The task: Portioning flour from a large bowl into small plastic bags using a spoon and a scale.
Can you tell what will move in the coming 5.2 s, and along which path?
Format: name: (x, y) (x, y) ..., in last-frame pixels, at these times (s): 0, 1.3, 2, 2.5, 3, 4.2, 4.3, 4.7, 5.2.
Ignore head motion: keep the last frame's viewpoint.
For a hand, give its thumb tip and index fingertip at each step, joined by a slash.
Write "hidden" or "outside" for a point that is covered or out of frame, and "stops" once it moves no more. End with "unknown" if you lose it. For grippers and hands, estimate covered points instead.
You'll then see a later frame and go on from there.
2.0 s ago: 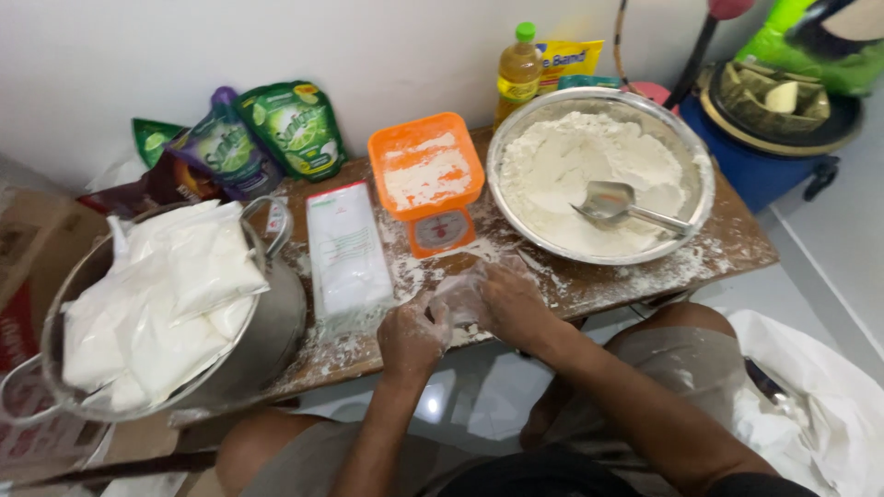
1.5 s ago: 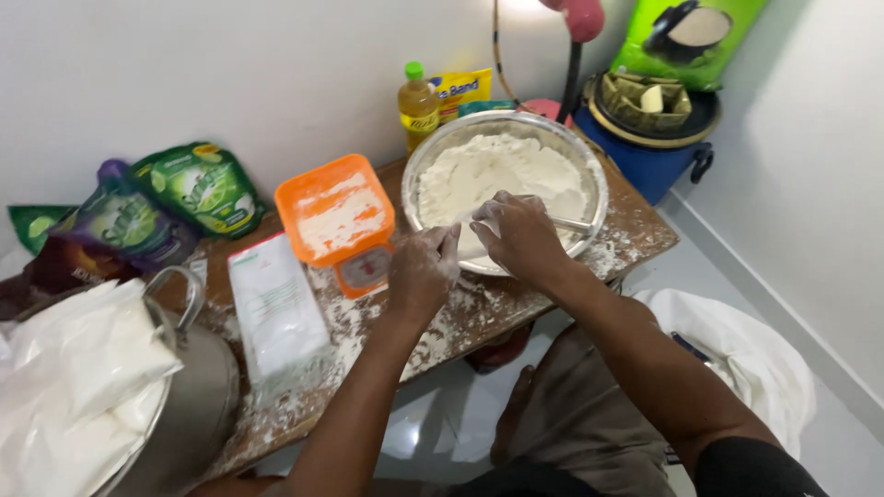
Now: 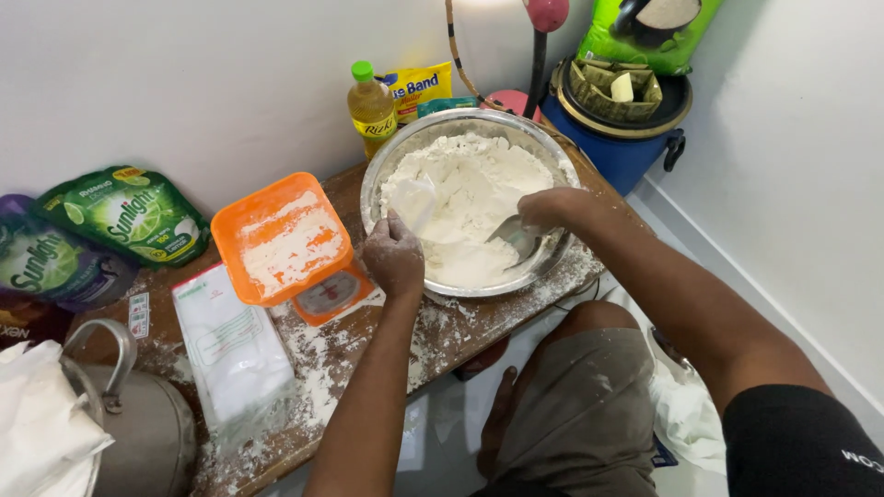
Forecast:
small clear plastic bag: (412, 204) (447, 219) (466, 231) (466, 239) (473, 243) (456, 243) (457, 243) (465, 238) (474, 244)
metal flour scoop: (517, 232) (521, 205) (527, 212) (496, 227) (488, 232) (460, 205) (460, 206) (470, 190) (480, 194)
left hand: (391, 216)/(401, 231) (428, 227)/(433, 236) (460, 240)/(459, 249) (459, 241)/(461, 251) (453, 243)/(452, 253) (437, 246)/(439, 252) (438, 247)/(441, 252) (443, 238)/(442, 242) (448, 242)/(453, 242)
right hand: (539, 226)/(545, 233) (543, 211)/(563, 214) (549, 200)/(561, 215) (518, 214)/(529, 221) (489, 216)/(486, 213) (473, 237)/(487, 243) (474, 236)/(490, 242) (483, 221)/(489, 230) (490, 229)/(494, 232)

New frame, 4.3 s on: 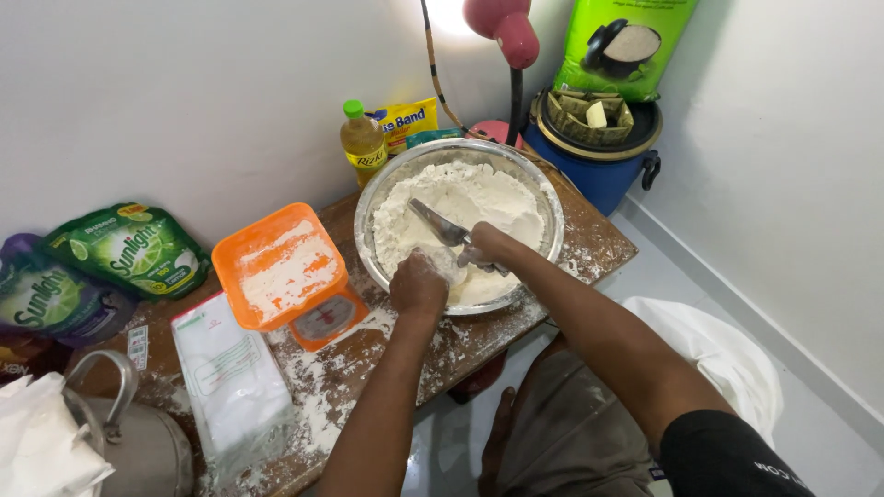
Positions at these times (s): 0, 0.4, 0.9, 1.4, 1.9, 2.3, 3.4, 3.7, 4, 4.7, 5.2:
metal flour scoop: (445, 228) (452, 213) (461, 216) (491, 216) (519, 220) (532, 239) (460, 215) (481, 220) (489, 258) (483, 257) (494, 249)
right hand: (459, 257)/(474, 261) (466, 241)/(473, 250) (472, 248)/(476, 251) (514, 224)/(517, 241) (536, 227)/(546, 223) (523, 223)/(535, 216) (478, 225)/(487, 232) (505, 221)/(514, 238) (515, 249)/(532, 265) (510, 252)/(520, 243) (523, 239)/(545, 254)

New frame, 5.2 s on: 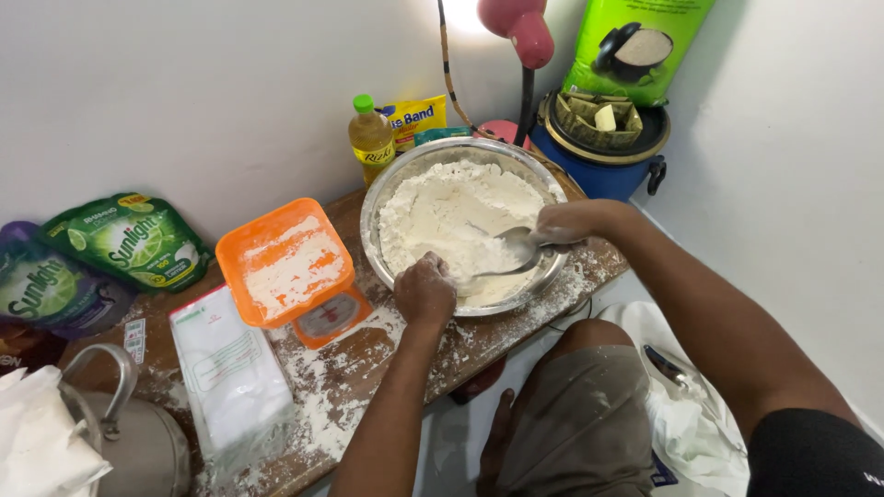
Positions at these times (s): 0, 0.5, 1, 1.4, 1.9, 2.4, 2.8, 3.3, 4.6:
small clear plastic bag: (464, 273) (465, 273) (466, 272) (463, 275) (471, 276) (471, 271) (472, 267) (465, 246) (251, 279)
metal flour scoop: (506, 251) (485, 236) (475, 235) stops
left hand: (441, 267)/(442, 271) (441, 267)/(441, 271) (439, 267)/(440, 271) (439, 272)/(443, 275) (445, 282)/(448, 288) (451, 273)/(451, 270) (451, 267)/(451, 271) (437, 250)/(444, 249) (199, 272)/(207, 272)
right hand: (533, 241)/(556, 257) (504, 235)/(519, 251) (498, 245)/(512, 241) (484, 274)/(479, 273) (485, 263)/(489, 271) (489, 268)/(487, 268) (497, 262)/(502, 265) (485, 237)/(492, 243) (268, 245)/(269, 253)

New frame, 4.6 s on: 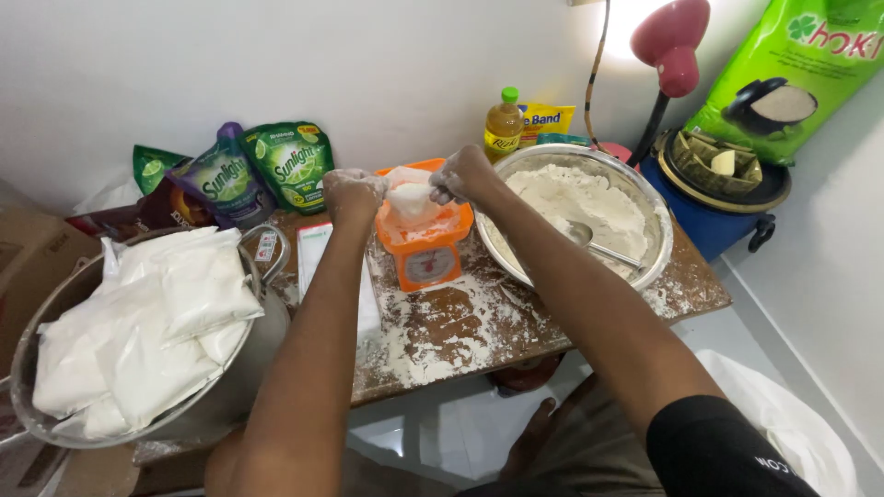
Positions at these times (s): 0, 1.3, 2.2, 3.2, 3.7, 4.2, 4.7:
left hand: (376, 183)/(380, 185) (390, 189)/(389, 188) (373, 185)/(374, 194) (406, 321)/(408, 332) (390, 190)/(386, 199) (397, 184)/(387, 197) (395, 181)/(388, 180)
right hand: (437, 174)/(434, 182) (431, 182)/(436, 195) (445, 160)/(451, 187) (506, 290)/(504, 298) (461, 171)/(465, 175) (435, 174)/(429, 188) (426, 176)/(432, 187)

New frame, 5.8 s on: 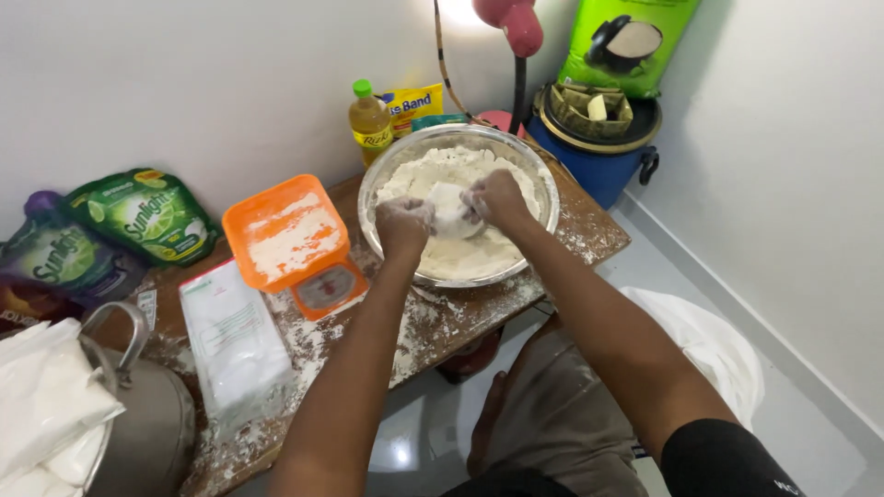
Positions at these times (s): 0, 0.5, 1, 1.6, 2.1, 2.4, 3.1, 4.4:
small clear plastic bag: (450, 213) (459, 250) (445, 244) (441, 245) (444, 246) (448, 250) hidden (441, 248)
metal flour scoop: (472, 216) (472, 216) (474, 221) (453, 214) (479, 210) (477, 235) (467, 204) (455, 207)
left hand: (433, 209)/(431, 208) (442, 239)/(443, 245) (429, 242)/(425, 252) (416, 238)/(415, 245) (421, 238)/(419, 245) (437, 243)/(433, 250) (432, 253)/(430, 252) (425, 243)/(426, 249)
right hand: (468, 199)/(463, 201) (468, 242)/(474, 250) (485, 226)/(500, 223) (459, 231)/(465, 227) (501, 200)/(522, 212) (492, 210)/(506, 223) (437, 237)/(450, 237) (478, 237)/(488, 240)

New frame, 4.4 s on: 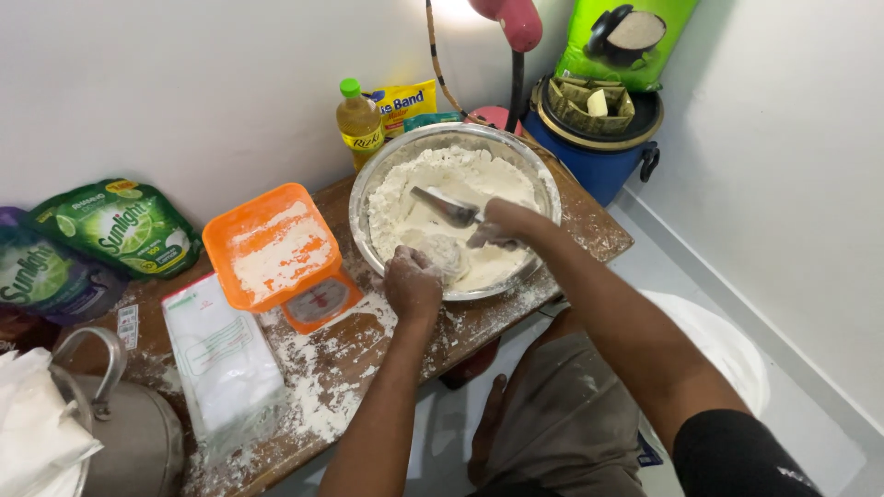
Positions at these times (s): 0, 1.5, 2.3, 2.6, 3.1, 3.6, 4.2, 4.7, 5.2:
metal flour scoop: (450, 208) (446, 216) (453, 208) (447, 200) (446, 203) (448, 191) (474, 203) (455, 182) (455, 188)
right hand: (476, 242)/(486, 245) (460, 251)/(471, 253) (469, 238)/(474, 248) (460, 242)/(472, 245) (472, 248)/(475, 250) (460, 238)/(472, 236) (502, 212)/(505, 224) (475, 195)/(481, 198) (483, 208)/(489, 210)

